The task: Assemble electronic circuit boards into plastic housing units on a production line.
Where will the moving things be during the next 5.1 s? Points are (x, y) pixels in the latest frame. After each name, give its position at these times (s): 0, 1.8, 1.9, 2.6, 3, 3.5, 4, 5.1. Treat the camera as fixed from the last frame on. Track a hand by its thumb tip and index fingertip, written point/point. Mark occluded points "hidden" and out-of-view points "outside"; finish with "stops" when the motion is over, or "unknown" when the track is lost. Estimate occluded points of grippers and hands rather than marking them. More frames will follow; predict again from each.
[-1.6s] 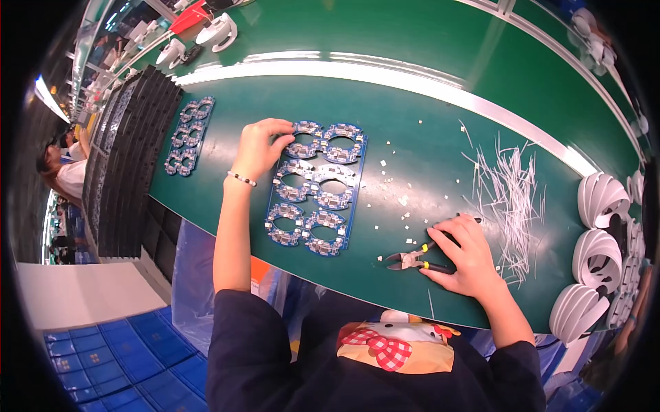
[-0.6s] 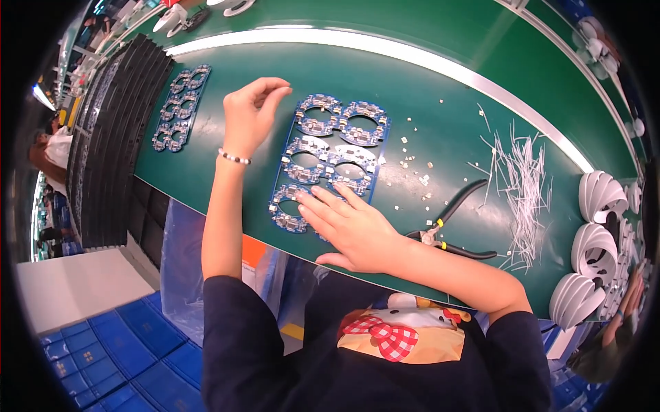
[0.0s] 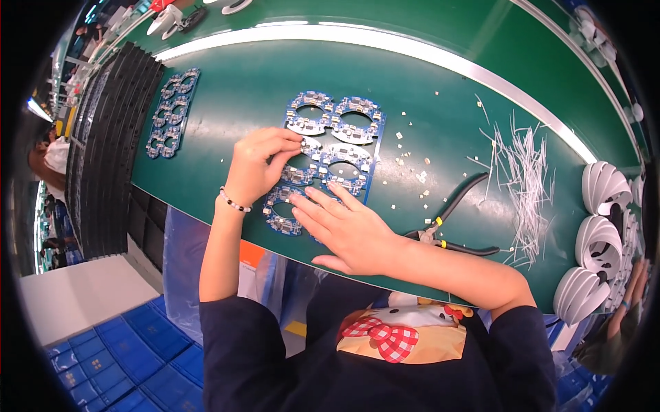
left hand: (294, 149)/(296, 144) (326, 159)/(322, 156) (326, 158)/(322, 155) (319, 160)/(315, 159) (338, 160)/(341, 153) (339, 160)/(339, 154) (356, 171)/(359, 164) (347, 169)/(352, 161)

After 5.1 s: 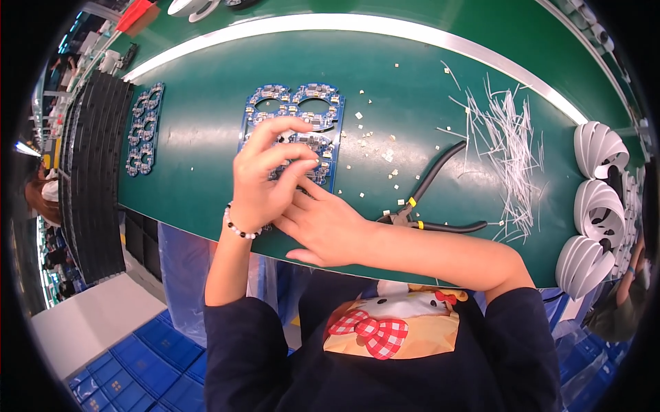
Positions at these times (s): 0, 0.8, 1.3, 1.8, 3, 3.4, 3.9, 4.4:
left hand: (307, 160)/(310, 150) (289, 164)/(289, 157) (282, 164)/(285, 154) (277, 164)/(276, 155) (276, 160)/(277, 153) (261, 152)/(262, 143) (264, 160)/(266, 154) (272, 156)/(274, 140)
right hand: (293, 256)/(270, 210) (293, 250)/(273, 224) stops

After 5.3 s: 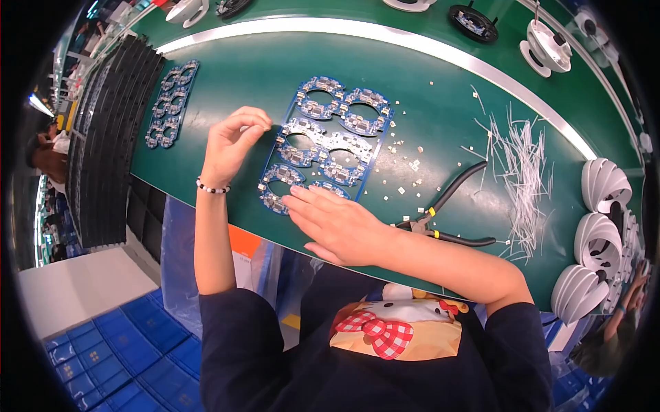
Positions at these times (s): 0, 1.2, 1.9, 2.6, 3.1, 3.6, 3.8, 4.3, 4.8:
black and yellow cutting pliers: (433, 221) (433, 221) (586, 132) (595, 73) (602, 82) hidden (580, 27) (542, 19) (550, 30)
left hand: (267, 132)/(269, 130) (388, 104)/(398, 97) (557, 63)/(554, 60) (578, 71)/(571, 69) (587, 71)/(582, 69) (556, 87)/(567, 95) (503, 16)/(510, 12) (522, 19)/(522, 18) (537, 27)/(536, 25)

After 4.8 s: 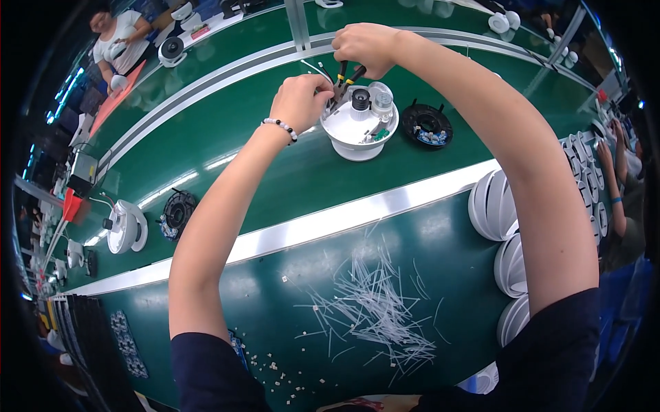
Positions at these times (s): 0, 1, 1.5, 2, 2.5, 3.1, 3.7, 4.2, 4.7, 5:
black and yellow cutting pliers: (344, 80) (454, 5) (176, 125) (148, 155) (155, 165) (230, 12) (449, 320) (418, 330) (429, 333) (429, 333)
black disc with circuit board: (426, 125) (448, 190) (234, 285) stops
black disc with circuit board: (177, 214) (177, 214) (177, 214) (177, 214) (177, 214) (285, 179) (300, 176) (292, 171) (200, 321) (177, 350)
white plastic housing ring: hidden hidden hidden hidden hidden hidden hidden hidden (539, 327) (544, 312)
left hand: (328, 94)/(327, 92) (434, 223)/(436, 217) (258, 317)/(245, 301) (142, 201)/(140, 197) (148, 190)/(147, 187) (306, 197)/(294, 154) (313, 168)/(290, 145) (264, 168)/(268, 158) (179, 342)/(181, 313) (179, 377)/(163, 346)
right hand: (362, 68)/(354, 60) (474, 10)/outside (193, 95)/(165, 94) (155, 133)/(143, 135) (161, 141)/(152, 145) (245, 9)/outside (432, 321)/(438, 303) (414, 339)/(440, 322) (523, 327)/(547, 320) (541, 307)/(551, 300)

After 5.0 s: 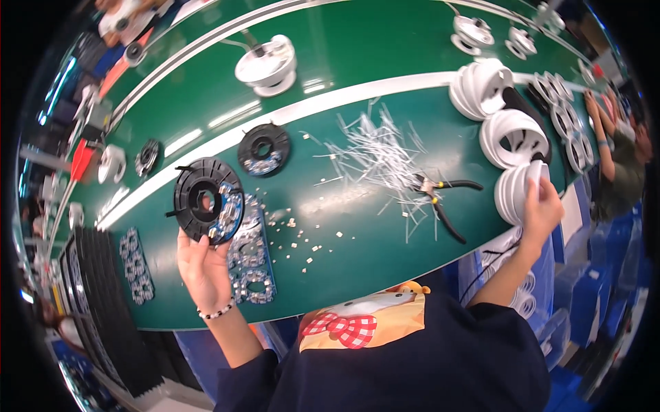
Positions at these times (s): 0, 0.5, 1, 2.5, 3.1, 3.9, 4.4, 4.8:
black disc with circuit board: (208, 201) (216, 194) (227, 185) (307, 204) (329, 148) (166, 289) (265, 166) (317, 71)
white plastic housing ring: (536, 187) (367, 190) (360, 192) (301, 205) (322, 153) (168, 282) (265, 181) (317, 70)
left hand: (201, 238)/(190, 209) (238, 226)/(203, 205) (252, 217)/(217, 198) (244, 201)/(287, 166) (233, 190)/(280, 132) (177, 260)/(196, 212) (242, 107)/(261, 106) (305, 65)/(299, 70)
right hand: (532, 180)/(539, 177) (364, 226)/(363, 214) (362, 228)/(370, 153) (303, 262)/(270, 169) (323, 217)/(309, 110) (212, 287)/(212, 193) (465, 203)/(495, 185) (521, 204)/(526, 207)

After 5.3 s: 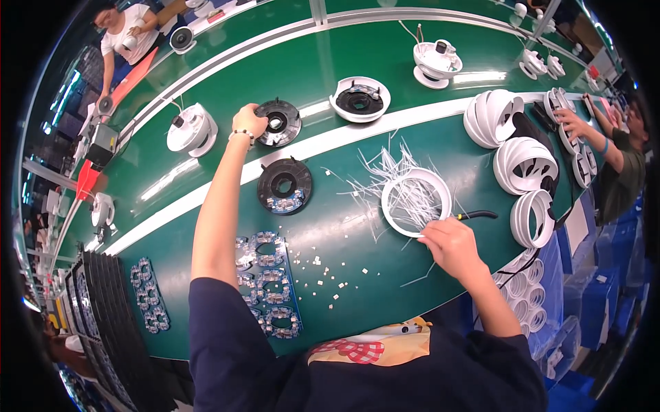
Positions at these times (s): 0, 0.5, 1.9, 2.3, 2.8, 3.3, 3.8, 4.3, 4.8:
black disc with circuit board: (276, 123) (268, 127) (302, 189) (297, 194) (292, 202) (286, 185) (284, 186) (284, 178) (235, 138)
white plastic housing ring: (417, 203) (412, 188) (312, 173) (317, 171) (299, 186) (292, 174) (291, 174) (288, 163) (236, 137)
left hand: (264, 119)/(256, 106) (258, 125)/(262, 115) (262, 150)/(305, 136) (257, 157)/(300, 140) (237, 157)/(304, 146) (262, 171)/(281, 130) (263, 165)/(276, 137) (263, 151)/(285, 138) (214, 133)/(219, 133)
right hand: (422, 240)/(426, 234) (399, 213)/(427, 148) (304, 221)/(325, 117) (320, 226)/(324, 113) (317, 239)/(287, 146) (279, 219)/(320, 127) (275, 223)/(331, 131) (281, 212)/(321, 123) (460, 229)/(472, 184)

